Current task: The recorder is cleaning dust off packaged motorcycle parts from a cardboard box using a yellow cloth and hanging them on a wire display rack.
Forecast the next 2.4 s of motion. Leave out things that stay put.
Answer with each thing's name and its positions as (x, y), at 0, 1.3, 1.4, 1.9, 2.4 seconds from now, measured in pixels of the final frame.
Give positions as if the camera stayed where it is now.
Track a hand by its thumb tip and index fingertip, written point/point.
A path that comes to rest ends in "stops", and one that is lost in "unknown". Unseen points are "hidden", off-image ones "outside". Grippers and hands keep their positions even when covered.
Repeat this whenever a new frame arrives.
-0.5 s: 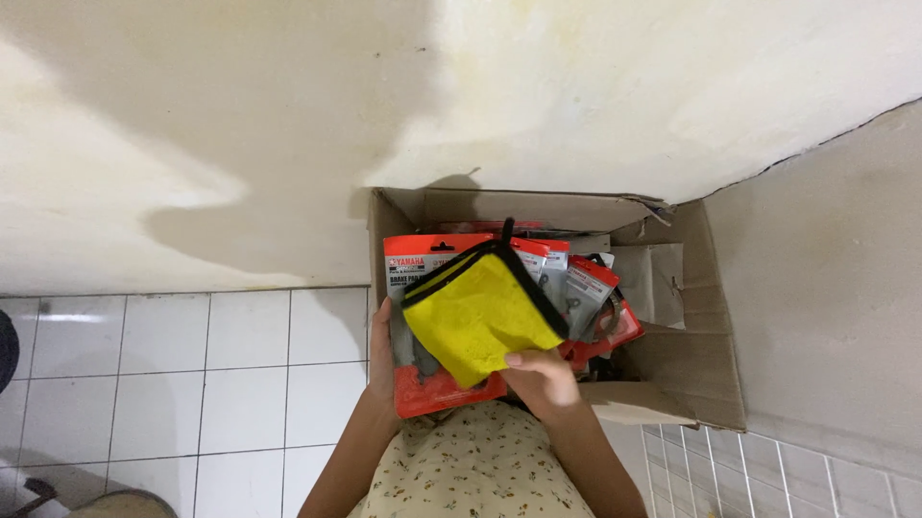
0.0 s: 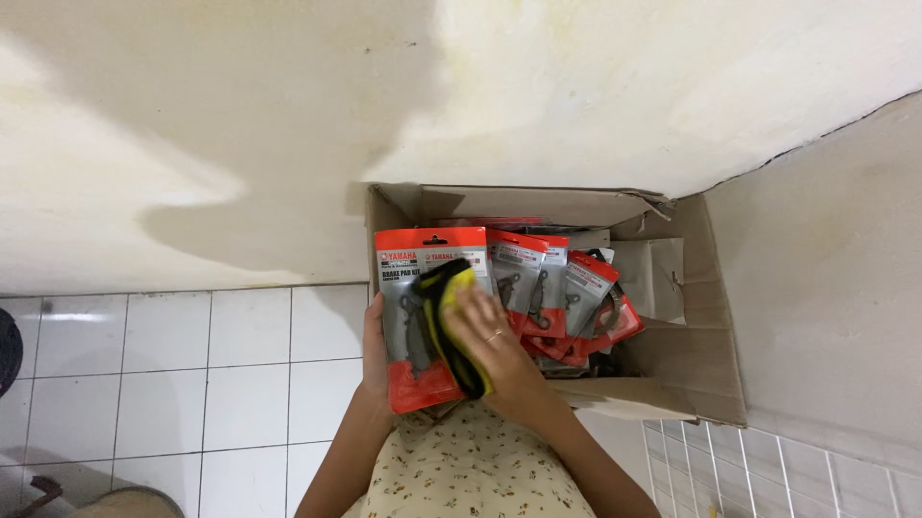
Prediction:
yellow cloth with black trim: (452, 328) (450, 331) (443, 333) (498, 308) (480, 310)
left hand: (379, 293)/(428, 287) (366, 298)/(433, 288) (374, 311)/(432, 302) (357, 298)/(421, 280) (372, 317)/(435, 297)
right hand: (475, 368)/(446, 304) (452, 349)/(467, 300) (447, 355)/(466, 302) (482, 317)/(522, 262) (474, 317)/(481, 271)

